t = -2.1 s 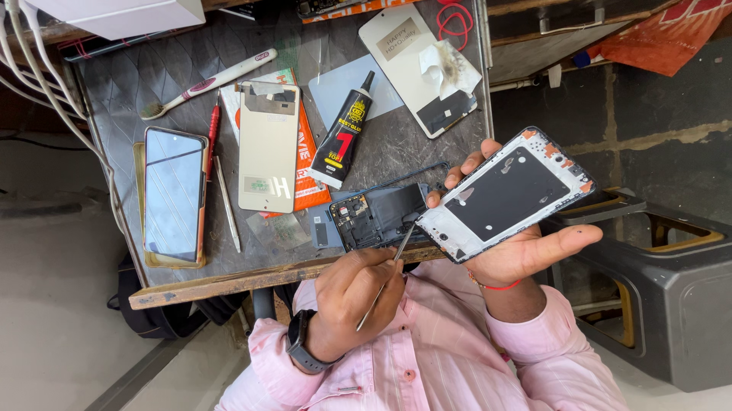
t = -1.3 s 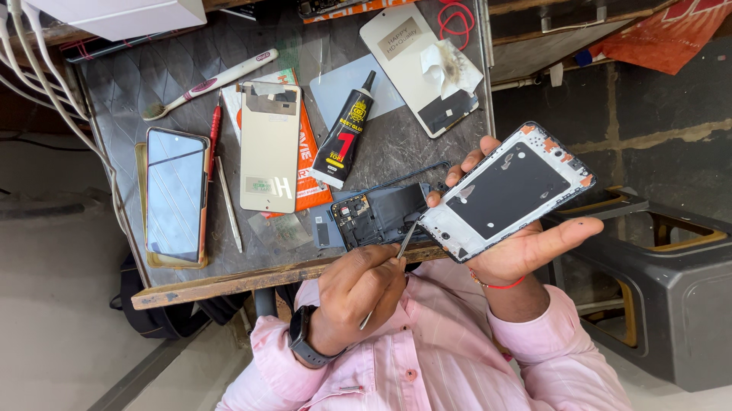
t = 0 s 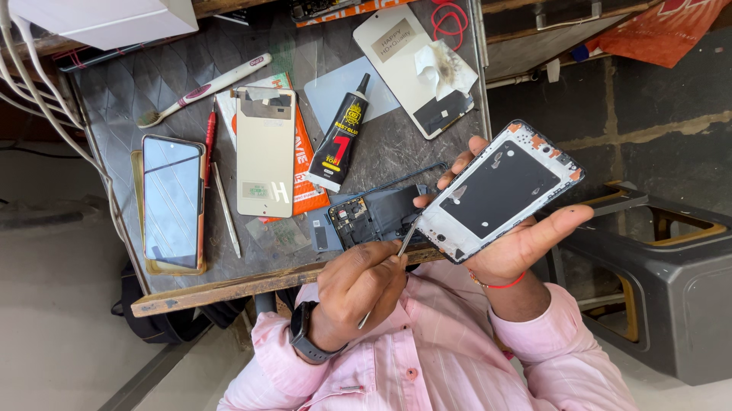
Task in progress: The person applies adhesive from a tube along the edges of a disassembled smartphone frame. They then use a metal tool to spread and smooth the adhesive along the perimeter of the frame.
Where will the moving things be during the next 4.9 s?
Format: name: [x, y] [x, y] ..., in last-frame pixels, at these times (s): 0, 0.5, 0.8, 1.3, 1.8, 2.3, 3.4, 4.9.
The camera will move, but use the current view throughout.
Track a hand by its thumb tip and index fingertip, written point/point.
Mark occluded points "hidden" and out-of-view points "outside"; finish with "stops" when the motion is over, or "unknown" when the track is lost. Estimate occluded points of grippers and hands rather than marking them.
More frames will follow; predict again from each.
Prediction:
metal tweezers: [389, 274] [396, 269] [402, 264] [402, 284] [365, 285] [378, 297] [379, 304] [361, 318]
left hand: [404, 257]/[393, 262] [411, 252]/[399, 256] [419, 247]/[407, 252] [422, 268]/[408, 265] [373, 289]/[354, 300] [378, 309]/[381, 299] [373, 339]/[385, 321] [372, 314]/[373, 310]
right hand: [603, 211]/[480, 155] [598, 207]/[476, 153] [599, 208]/[478, 157] [598, 206]/[475, 152] [614, 205]/[493, 153] [616, 204]/[497, 150] [618, 203]/[498, 153] [611, 198]/[495, 151]

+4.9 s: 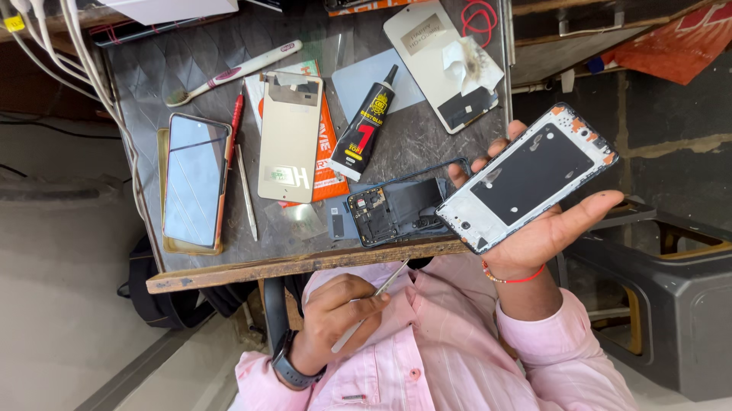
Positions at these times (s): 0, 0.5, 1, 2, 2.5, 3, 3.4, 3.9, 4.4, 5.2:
white and black smartphone frame: [527, 178] [531, 176] [530, 176] [526, 181] [527, 182] [522, 183] [525, 183] [521, 185] [518, 185] [510, 187]
metal tweezers: [372, 305] [374, 300] [380, 297] [403, 269] [405, 268] [407, 267] [404, 271] [405, 269] [412, 263] [426, 253]
left hand: [383, 302]/[385, 297] [385, 307]/[378, 276] [384, 297]/[385, 279] [413, 261]/[412, 251] [414, 261]/[414, 247] [416, 258]/[417, 247] [414, 262]/[412, 252] [414, 261]/[414, 248] [420, 256]/[421, 244] [436, 243]/[441, 228]
right hand: [633, 196]/[519, 144] [639, 197]/[522, 143] [635, 196]/[521, 142] [631, 201]/[511, 145] [629, 203]/[510, 147] [608, 190]/[505, 142] [615, 194]/[509, 141] [612, 192]/[503, 140] [609, 188]/[503, 139] [598, 186]/[513, 127]

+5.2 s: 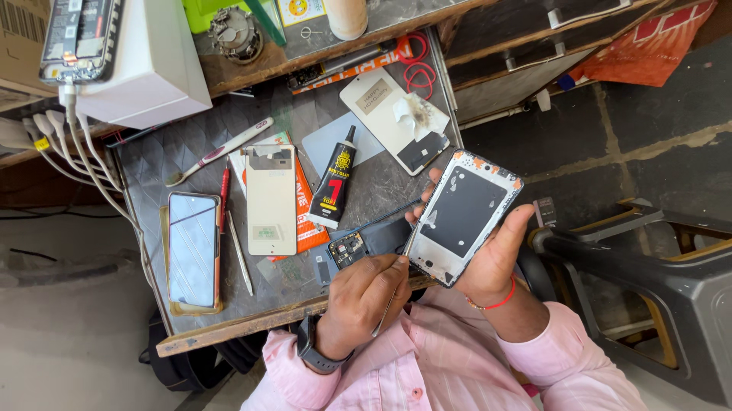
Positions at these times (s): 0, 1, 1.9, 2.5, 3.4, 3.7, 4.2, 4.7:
white and black smartphone frame: [463, 216] [457, 227] [446, 235] [443, 239] stops
metal tweezers: [395, 285] [397, 279] [395, 275] [394, 270] [395, 261] [396, 261] [400, 264] [410, 263]
left hand: [404, 275]/[403, 261] [408, 270]/[409, 251] [404, 262]/[405, 244] [406, 259]/[407, 239] [408, 250]/[407, 233] [410, 250]/[407, 231] [415, 250]/[414, 236] [423, 258]/[424, 241]
right hand: [536, 206]/[458, 162] [530, 219]/[445, 175] [520, 224]/[431, 188] [517, 228]/[425, 196] [516, 228]/[427, 194] [513, 229]/[426, 196] stops

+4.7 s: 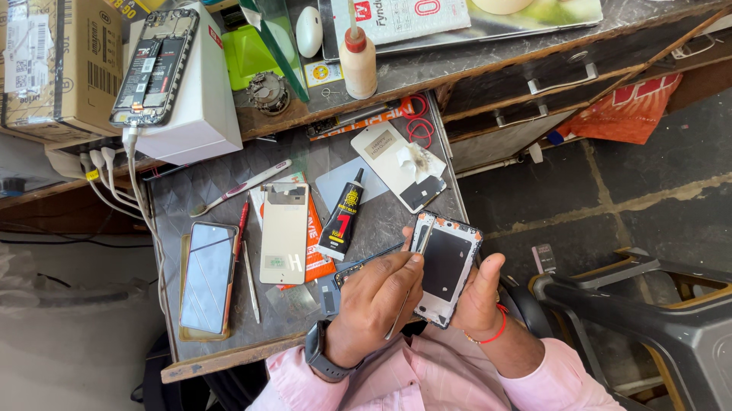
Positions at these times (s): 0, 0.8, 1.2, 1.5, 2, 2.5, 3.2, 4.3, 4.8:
white and black smartphone frame: [443, 267] [451, 256] [470, 247] [464, 249] [470, 249] [469, 243] [470, 238] [458, 245] [436, 265]
metal tweezers: [408, 285] [323, 318] [307, 325] [362, 249] [367, 209] [354, 226] stops
left hand: [418, 277]/[418, 259] [332, 312]/[329, 302] [318, 322]/[312, 314] [375, 258]/[373, 243] [376, 249]/[376, 214] [334, 239]/[337, 222] [252, 308]/[263, 281] [242, 288]/[227, 297] [261, 283]/[250, 282]
right hand: [504, 257]/[422, 230] [520, 246]/[440, 206] [542, 241]/[452, 220] [536, 241]/[448, 211] [542, 242]/[454, 212] [538, 234]/[452, 212] [536, 236]/[454, 218] [525, 238]/[448, 211] [493, 250]/[429, 215]

